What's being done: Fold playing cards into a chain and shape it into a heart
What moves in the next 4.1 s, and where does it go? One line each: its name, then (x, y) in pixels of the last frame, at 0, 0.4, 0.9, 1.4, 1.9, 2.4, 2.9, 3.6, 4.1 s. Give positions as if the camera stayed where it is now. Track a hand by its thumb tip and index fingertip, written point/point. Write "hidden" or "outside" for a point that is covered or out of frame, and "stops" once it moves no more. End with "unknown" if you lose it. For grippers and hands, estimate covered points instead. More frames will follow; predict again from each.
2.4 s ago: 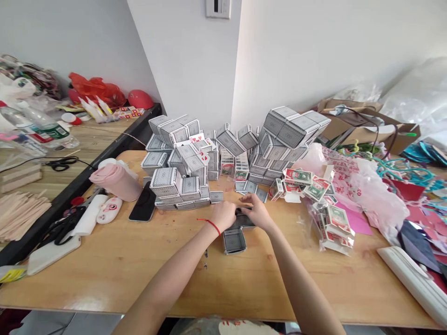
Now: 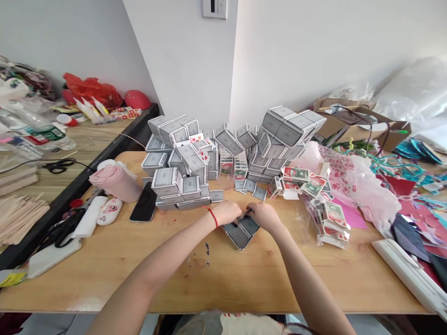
heart-shaped playing card lid: (193, 154) (193, 154) (193, 154) (193, 154) (193, 154) (193, 154) (193, 148) (233, 214) (235, 222)
left hand: (238, 220)/(238, 221) (240, 221)/(238, 220) (241, 229)/(238, 221) (245, 218)/(239, 221) (210, 202)/(226, 202) (220, 206)/(228, 210) (206, 170)/(210, 164) (225, 202)/(217, 211) (222, 203)/(227, 212)
right hand: (250, 212)/(248, 211) (248, 211)/(250, 214) (253, 216)/(249, 205) (256, 207)/(249, 206) (264, 212)/(252, 205) (255, 212)/(244, 209) (266, 212)/(250, 212) (267, 213)/(272, 197) (228, 235)/(232, 206)

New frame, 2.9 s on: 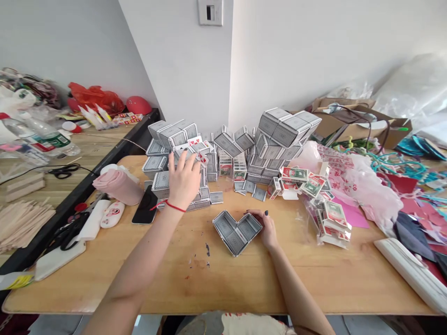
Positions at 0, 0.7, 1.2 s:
heart-shaped playing card lid: (192, 152) (232, 215) (234, 223)
left hand: (204, 173)/(208, 167) (223, 204)/(215, 213) (220, 205)/(225, 214)
right hand: (265, 213)/(249, 213) (265, 214)/(270, 198) (226, 236)/(230, 208)

